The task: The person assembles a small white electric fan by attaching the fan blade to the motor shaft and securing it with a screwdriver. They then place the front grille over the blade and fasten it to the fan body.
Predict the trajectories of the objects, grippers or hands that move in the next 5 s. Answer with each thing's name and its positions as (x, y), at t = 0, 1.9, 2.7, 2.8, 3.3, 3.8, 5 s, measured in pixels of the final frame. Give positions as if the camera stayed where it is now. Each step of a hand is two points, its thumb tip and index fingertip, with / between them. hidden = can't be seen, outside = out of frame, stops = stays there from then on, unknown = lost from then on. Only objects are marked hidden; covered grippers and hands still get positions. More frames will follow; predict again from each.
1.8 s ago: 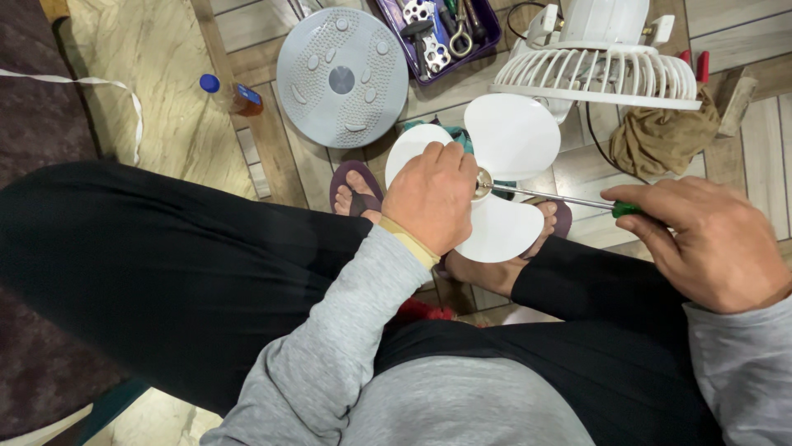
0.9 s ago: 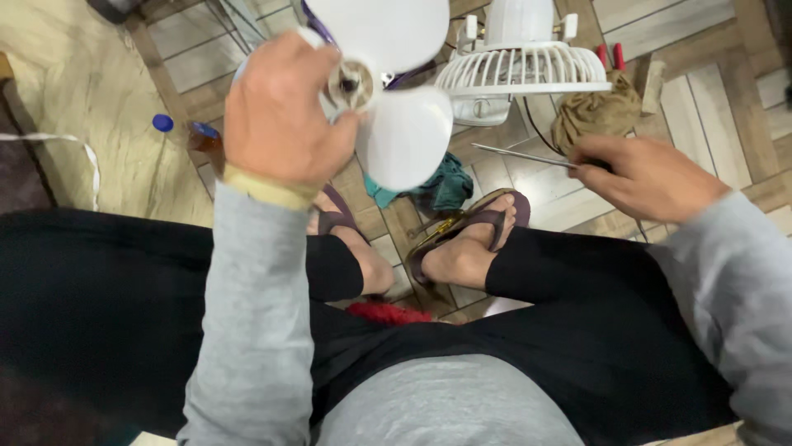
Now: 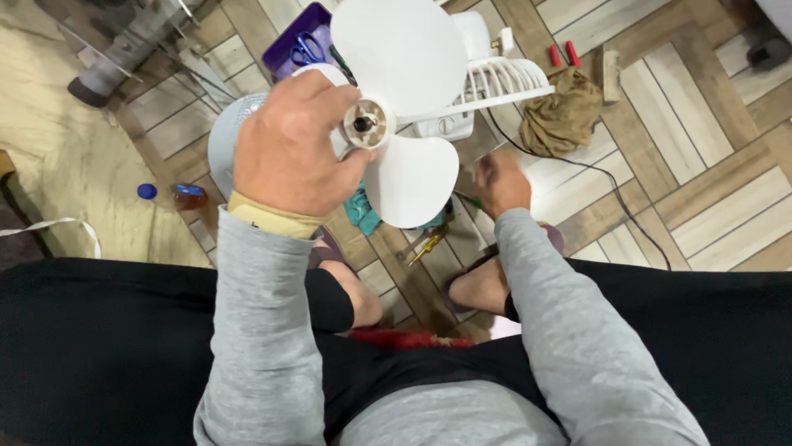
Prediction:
white three-blade fan propeller: (368, 124) (412, 153) (485, 191) (488, 190) (502, 156) (502, 148) (492, 142)
green-handled screwdriver: (468, 201) (492, 196) stops
white fan body with rear grille: (483, 74) (494, 59) (496, 77) stops
left hand: (370, 144)/(359, 100) (412, 172)/(407, 129) (461, 203)/(489, 170) (464, 204)/(495, 170) (470, 201)/(463, 145) (450, 158)/(466, 143) (454, 137)/(449, 131)
right hand: (480, 171)/(485, 162) outside (583, 247)/(556, 151) (576, 232)/(538, 173) (560, 190)/(546, 150) (555, 172)/(552, 143) (539, 173)/(585, 141)

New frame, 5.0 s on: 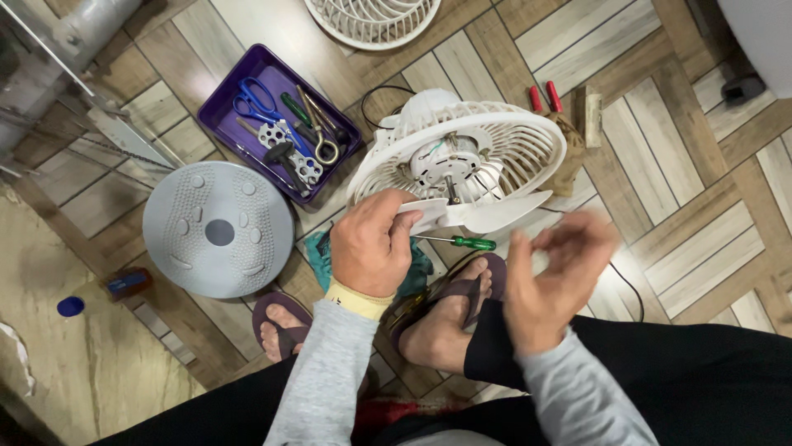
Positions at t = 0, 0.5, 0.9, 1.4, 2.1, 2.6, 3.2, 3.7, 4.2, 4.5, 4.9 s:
white three-blade fan propeller: (455, 213) (455, 217) (464, 211) (458, 207) (461, 210) (460, 210) (463, 209) (463, 203) (459, 197) (461, 191) (464, 189)
white fan body with rear grille: (450, 149) (450, 149) (450, 149) (464, 136) (458, 133) (457, 133) (461, 131) (459, 127) (462, 126) (452, 131) (450, 128)
left hand: (415, 209)/(409, 202) (415, 214)/(409, 205) (399, 158)/(372, 110) (439, 150)/(441, 99) (434, 159)/(436, 104) (436, 160)/(434, 106) (433, 161)/(432, 106) (433, 161)/(432, 101) (423, 131)/(432, 80) (453, 87)/(463, 61) (453, 95)/(462, 95)
right hand: (504, 236)/(549, 209) (433, 228)/(472, 209) (445, 218)/(469, 205) (442, 218)/(465, 202) (445, 217)/(469, 201) (444, 221)/(472, 198) (447, 216)/(470, 198) (446, 215)/(471, 194) (446, 206)/(477, 176) (448, 202)/(476, 173) (451, 201)/(470, 177)

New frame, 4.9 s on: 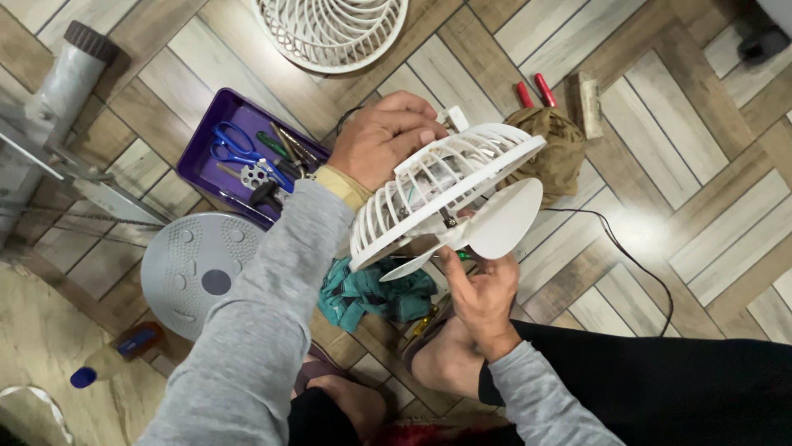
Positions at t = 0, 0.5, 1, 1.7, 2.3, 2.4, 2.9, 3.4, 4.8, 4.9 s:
white three-blade fan propeller: (455, 235) (455, 230) (470, 218) (457, 216) (450, 207) (449, 208) (447, 204) (441, 217) (435, 270) (433, 262)
white fan body with rear grille: (431, 173) (429, 170) (438, 176) (432, 179) (434, 186) (433, 186) (430, 183) (426, 177) (424, 241) (425, 232)
left hand: (428, 139)/(439, 135) (426, 138)/(438, 134) (434, 141)/(445, 139) (368, 156)/(364, 117) (408, 249)/(392, 195) (407, 247)/(391, 194) (407, 241)/(388, 191) (409, 236)/(387, 184) (383, 266)/(348, 231) (418, 259)/(370, 205)
right hand: (443, 250)/(460, 221) (447, 241)/(466, 215) (443, 225)/(458, 204) (434, 226)/(446, 203) (434, 218)/(446, 200) (432, 222)/(448, 202) (428, 218)/(443, 196) (460, 240)/(465, 228) (457, 253)/(458, 247) (460, 256)/(452, 237)

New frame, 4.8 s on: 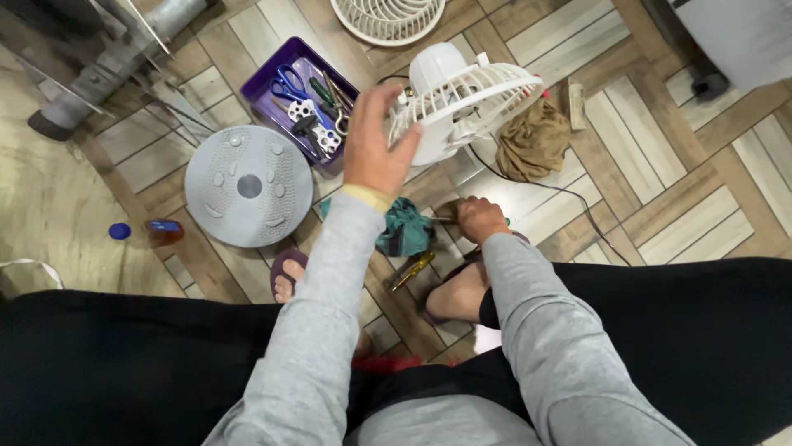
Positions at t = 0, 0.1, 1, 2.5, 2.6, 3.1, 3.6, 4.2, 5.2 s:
left hand: (418, 129)/(400, 88) (445, 132)/(418, 72) (459, 134)/(458, 74) (459, 134)/(456, 78) (459, 133)/(457, 77) (457, 133)/(456, 78) (458, 135)/(455, 79) (461, 143)/(456, 79) (433, 172)/(401, 87)
right hand: (466, 216)/(468, 214) (469, 213)/(464, 198) (452, 140)/(441, 141) (443, 143)/(444, 138) (438, 144)/(446, 140) (437, 147)/(450, 136) (439, 150)/(447, 140) (439, 148)/(444, 139) (494, 153)/(550, 120)

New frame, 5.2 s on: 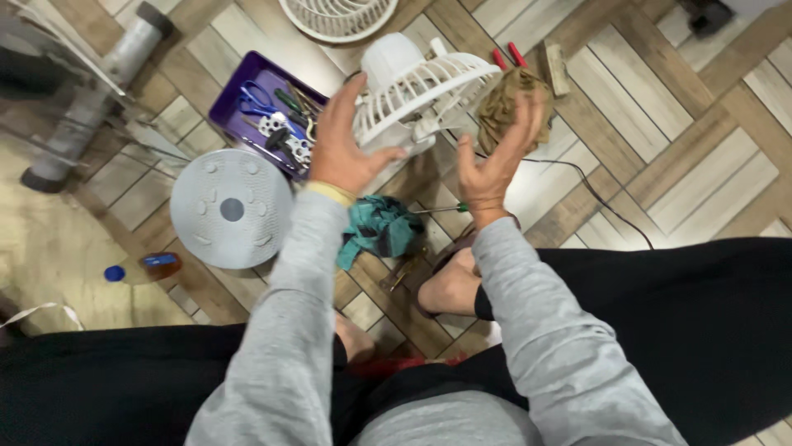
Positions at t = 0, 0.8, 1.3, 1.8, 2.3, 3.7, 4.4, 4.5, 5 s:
green-handled screwdriver: (455, 208) (455, 210) (490, 174) (538, 123) (355, 120) (373, 113) (360, 120) stops
left hand: (405, 161)/(359, 75) (322, 183)/(342, 194) (407, 176)/(416, 188) (426, 149)/(436, 142) (426, 134)/(429, 136) (435, 133)/(435, 132) stops
right hand: (466, 134)/(520, 93) (455, 206)/(451, 195) (539, 193)/(510, 178) (582, 129)/(552, 105) (411, 121)/(401, 110) (419, 107)/(417, 94) (406, 118)/(401, 102) stops

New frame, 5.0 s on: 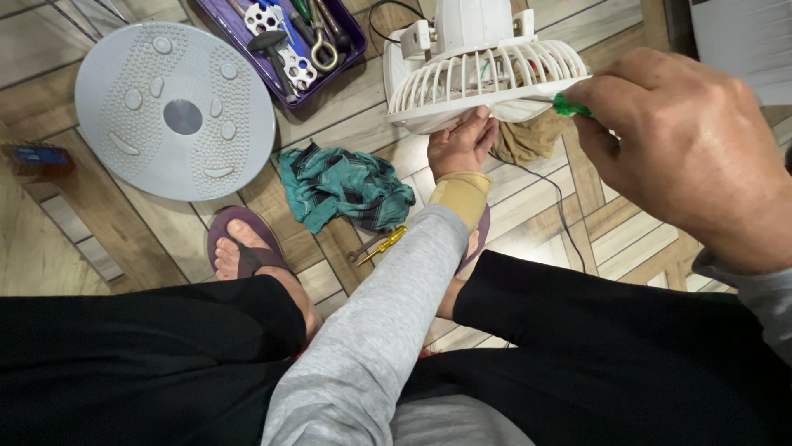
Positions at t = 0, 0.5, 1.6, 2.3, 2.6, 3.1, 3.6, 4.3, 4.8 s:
green-handled screwdriver: (558, 104) (558, 100) (557, 102) (553, 105) (548, 107) (545, 113) (548, 122) (548, 130) (563, 122)
left hand: (482, 109)/(474, 105) (482, 108)/(476, 107) (483, 111)/(477, 108) (482, 112)/(476, 107) (479, 111)/(473, 106) (481, 112)/(474, 106) (482, 110)/(477, 103) (451, 118)/(467, 106) (478, 98)/(483, 96)
right hand: (576, 116)/(583, 95) (582, 114)/(585, 92) (589, 115)/(595, 88) (590, 110)/(619, 88) (576, 131)/(634, 119) (575, 132)/(623, 136) (549, 138)/(601, 139) (573, 132)/(600, 129) (583, 130)/(615, 132)

